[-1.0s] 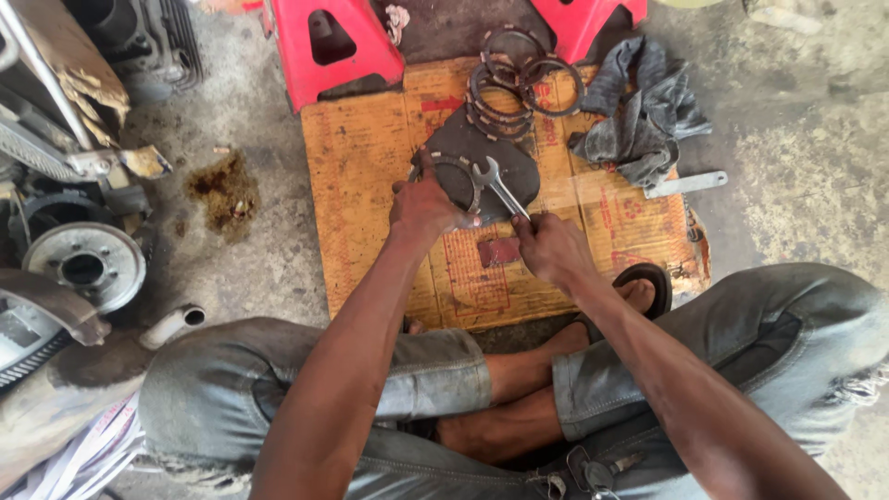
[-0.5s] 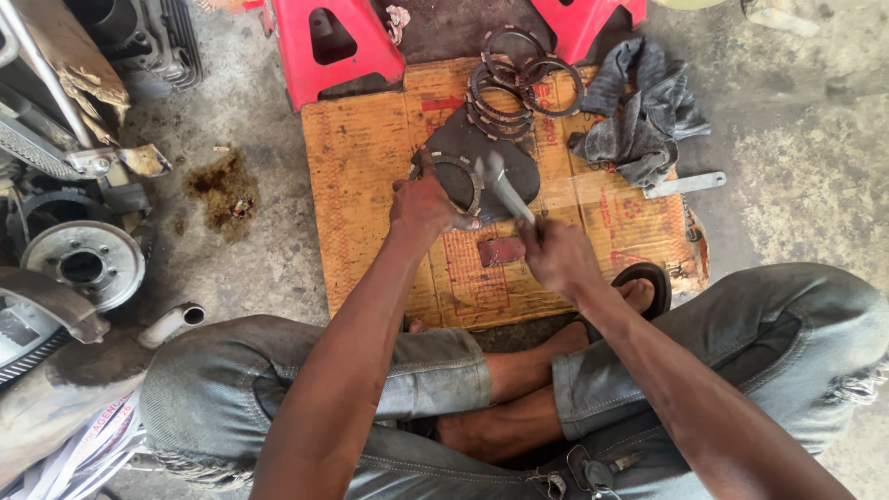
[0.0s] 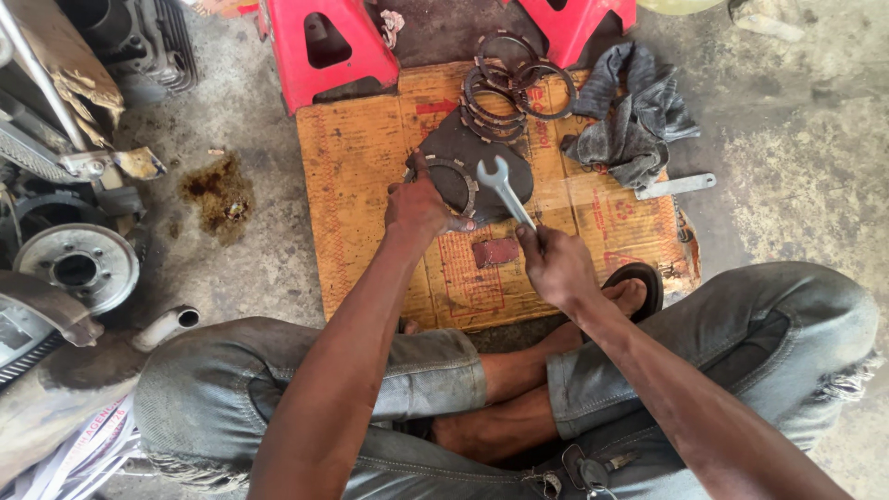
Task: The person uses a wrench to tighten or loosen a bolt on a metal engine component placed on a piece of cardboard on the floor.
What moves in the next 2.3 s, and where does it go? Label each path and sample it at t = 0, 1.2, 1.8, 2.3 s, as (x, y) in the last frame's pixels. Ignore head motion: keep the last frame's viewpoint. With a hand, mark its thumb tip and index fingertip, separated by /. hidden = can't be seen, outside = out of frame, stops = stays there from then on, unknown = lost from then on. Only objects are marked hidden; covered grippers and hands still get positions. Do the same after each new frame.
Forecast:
silver open-end wrench: (511, 199) (507, 210) (507, 215) (516, 170)
left hand: (471, 233)/(406, 149) (473, 232)/(409, 150) (472, 232)/(410, 150) (467, 224)/(412, 131)
right hand: (522, 229)/(532, 255) (521, 237)/(534, 258) (515, 238)/(536, 266) (531, 199)/(541, 223)

